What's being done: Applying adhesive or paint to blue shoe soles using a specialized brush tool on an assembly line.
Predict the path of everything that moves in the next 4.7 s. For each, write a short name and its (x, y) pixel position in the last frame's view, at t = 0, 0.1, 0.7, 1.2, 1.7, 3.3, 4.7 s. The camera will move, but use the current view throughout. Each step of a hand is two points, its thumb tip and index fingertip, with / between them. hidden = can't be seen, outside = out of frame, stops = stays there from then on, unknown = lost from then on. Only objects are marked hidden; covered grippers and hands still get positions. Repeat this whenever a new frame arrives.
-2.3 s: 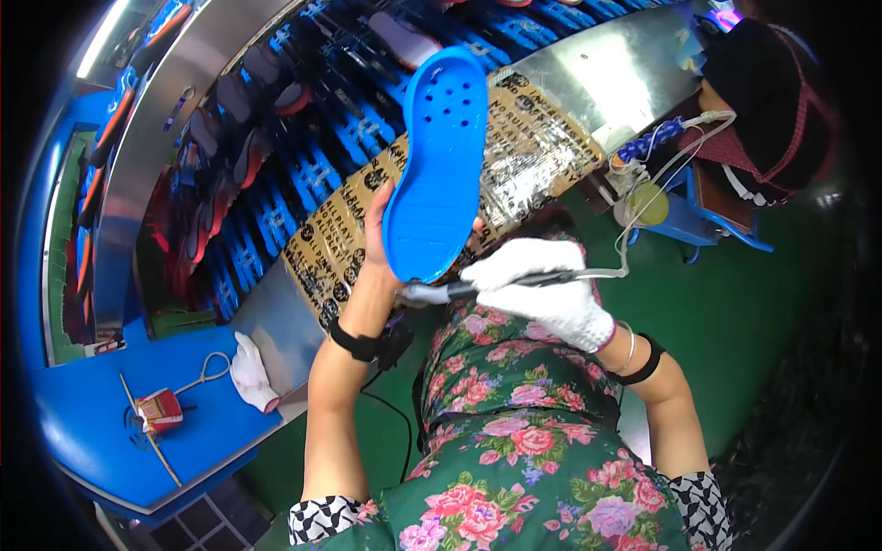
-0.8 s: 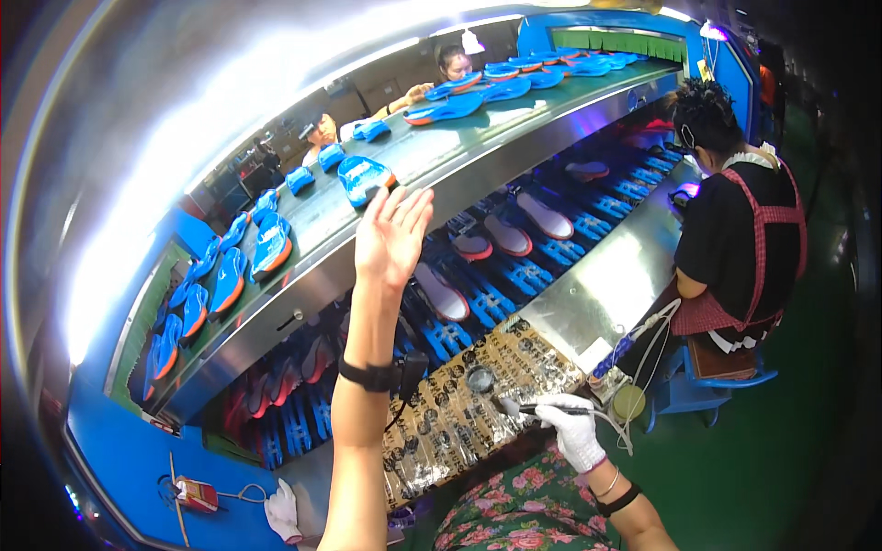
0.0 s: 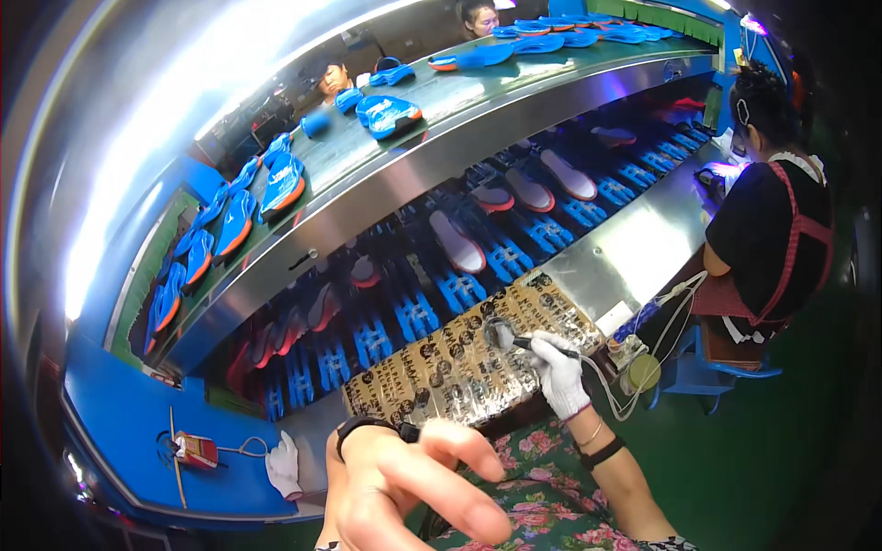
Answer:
black glue brush with feed tube: (531, 344) (517, 339) (518, 333) (521, 332) (513, 327) (538, 324) (538, 327)
right hand: (537, 346)/(537, 337) (524, 337)/(524, 329) (526, 333)/(525, 323) (527, 332)/(527, 322) (523, 333)/(524, 322) (543, 323)/(543, 313) (545, 329)/(543, 319)

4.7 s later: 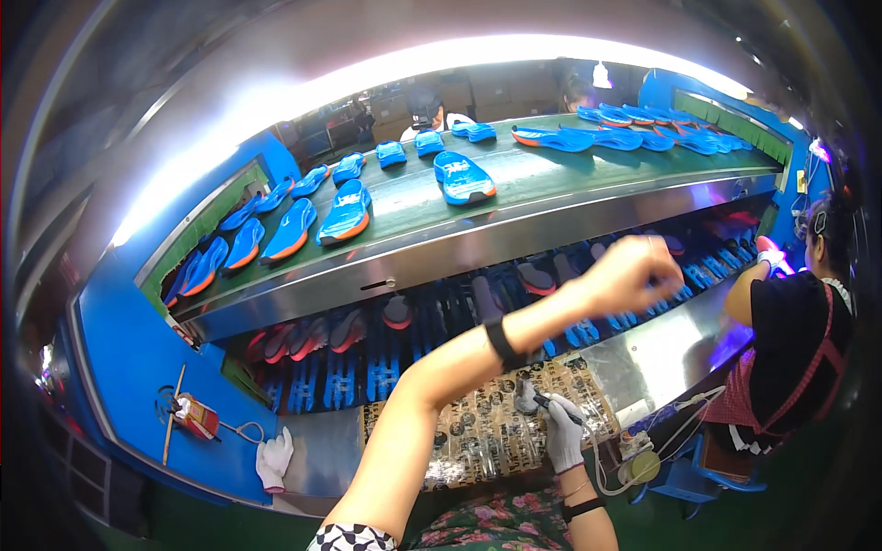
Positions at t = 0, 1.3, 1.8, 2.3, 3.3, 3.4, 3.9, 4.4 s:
blue shoe sole with orange edge: (555, 138) (545, 138) (579, 150) (571, 163) (486, 456) (494, 453) (491, 444) (495, 427)
black glue brush with feed tube: (547, 402) (541, 411) (544, 404) (553, 402) (544, 393) (529, 407) (525, 421) (490, 451)
left hand: (671, 293)/(676, 286) (587, 154)/(584, 145) (586, 167)/(579, 153) (571, 172)/(558, 165) (453, 437)/(498, 438) (453, 430)/(508, 429) (441, 425)/(493, 413) (454, 439)/(500, 426)
right hand: (553, 406)/(554, 396) (541, 414)/(537, 407) (544, 406)/(541, 398) (555, 402)/(555, 392) (555, 400)/(552, 386) (539, 412)/(539, 395) (524, 430)/(527, 413) (495, 459)/(492, 446)

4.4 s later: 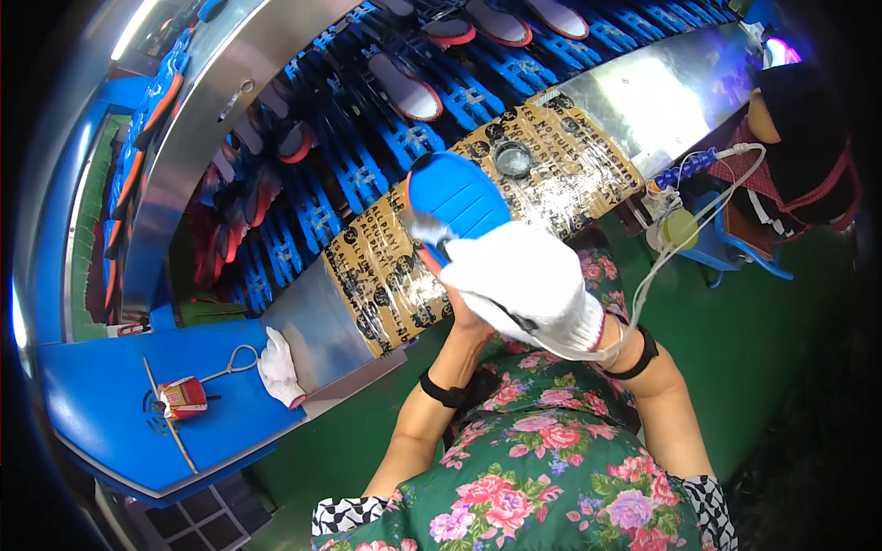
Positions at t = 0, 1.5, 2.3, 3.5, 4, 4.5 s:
blue shoe sole with orange edge: (469, 220) (434, 238) (412, 223) (450, 210) (437, 294) (465, 261)
black glue brush with feed tube: (462, 271) (489, 268) (490, 319) (518, 275) (507, 256) (508, 235)
left hand: (420, 257)/(475, 215) (370, 243)/(471, 230) (349, 232)/(435, 197) (407, 188)/(478, 192) (382, 290)/(442, 272) (411, 271)/(494, 239)
right hand: (475, 281)/(461, 264) (496, 303)/(487, 291) (499, 341)/(486, 330) (526, 284)/(520, 268) (518, 256)/(511, 241) (513, 254)/(512, 228)

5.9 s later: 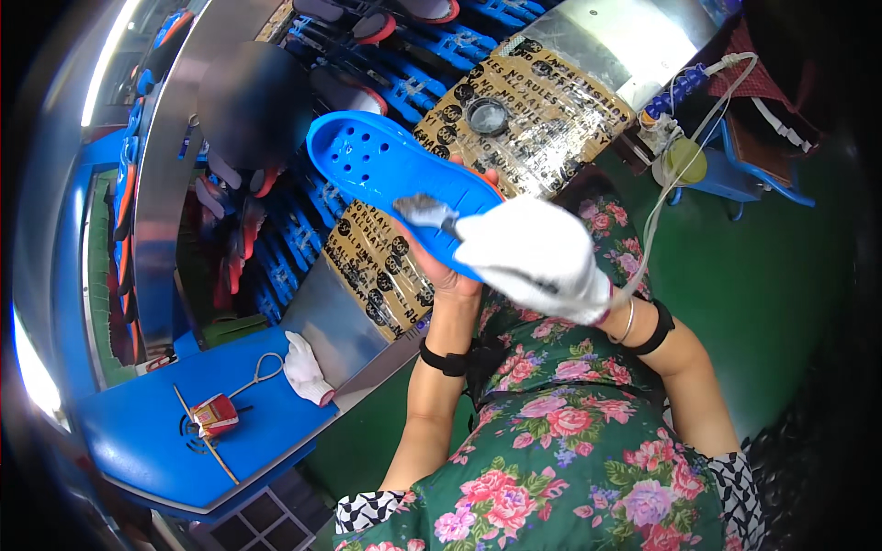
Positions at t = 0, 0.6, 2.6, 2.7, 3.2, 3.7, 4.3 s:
blue shoe sole with orange edge: (407, 186) (396, 187) (470, 184) (467, 181) (223, 42) outside outside
black glue brush with feed tube: (469, 234) (481, 252) (508, 133) (501, 138) (579, 132) (537, 158) (548, 141)
left hand: (384, 221)/(440, 161) (364, 219)/(435, 157) (416, 199)/(492, 178) (410, 198)/(485, 174) (101, 162)/outside (146, 17)/outside unknown
right hand: (482, 265)/(470, 252) (495, 284)/(488, 276) (519, 163)/(506, 148) (514, 177)/(502, 162) (597, 140)/(595, 120) (543, 157)/(538, 143) (553, 144)/(549, 132)

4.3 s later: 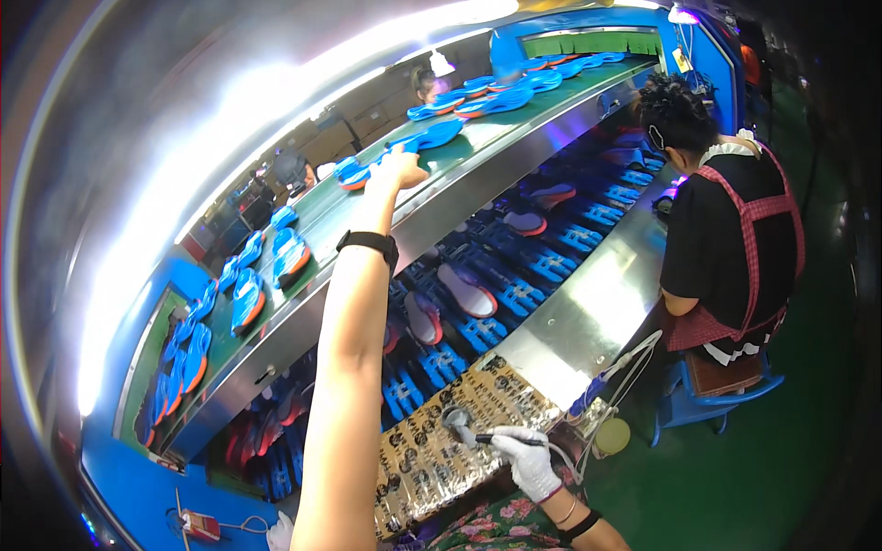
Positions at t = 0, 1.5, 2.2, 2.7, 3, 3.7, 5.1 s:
blue shoe sole with orange edge: (369, 171) (344, 210) (422, 488) (439, 463) (423, 471) (419, 473) (388, 459)
black glue brush with feed tube: (492, 439) (466, 442) (451, 423) (429, 447) (416, 449) (411, 479) (426, 498)
left hand: (418, 176)/(413, 157) (294, 236)/(307, 225) (401, 488)/(432, 470) (395, 453)/(434, 429) (386, 467)/(425, 439) (391, 477)/(424, 449) (348, 463)/(409, 453)
right hand: (495, 441)/(494, 433) (464, 441)/(461, 434) (456, 423)/(453, 411) (433, 452)/(431, 439) (421, 466)/(414, 451) (423, 493)/(412, 478) (433, 508)/(427, 502)

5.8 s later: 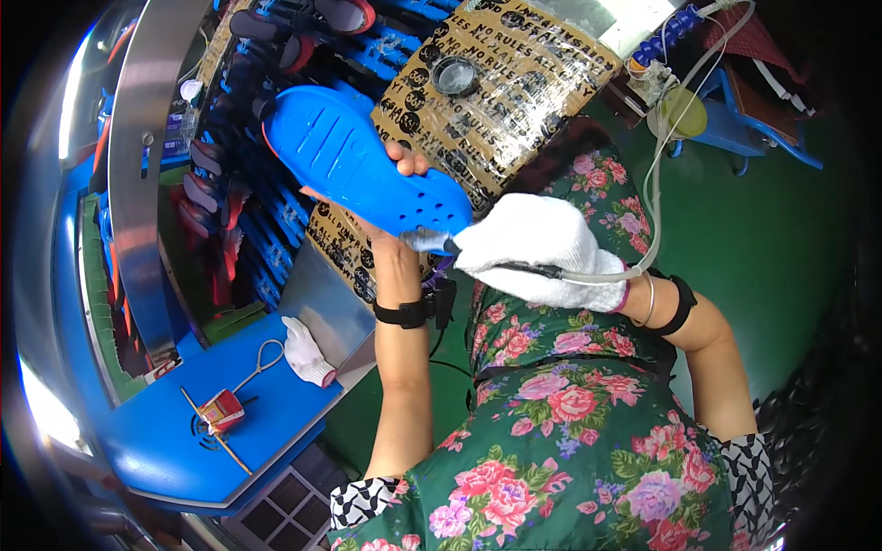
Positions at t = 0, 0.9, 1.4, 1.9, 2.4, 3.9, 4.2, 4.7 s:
blue shoe sole with orange edge: (364, 168) (439, 168) (392, 185) (433, 217) (437, 205) (393, 151) (389, 154) (397, 132)
black glue brush with feed tube: (471, 253) (471, 250) (474, 159) (459, 177) (427, 161) (470, 240) (480, 242) (482, 226)
left hand: (302, 201)/(377, 152) (364, 143)/(461, 141) (356, 199)/(373, 163) (384, 252)/(456, 194) (423, 228)/(463, 185) (366, 183)/(429, 105) (355, 184)/(413, 109) (346, 171)/(429, 104)
right hand: (482, 268)/(473, 258) (484, 262)/(471, 257) (490, 154)/(478, 139) (479, 189)/(466, 167) (461, 212)/(426, 191) (502, 253)/(481, 242) stops

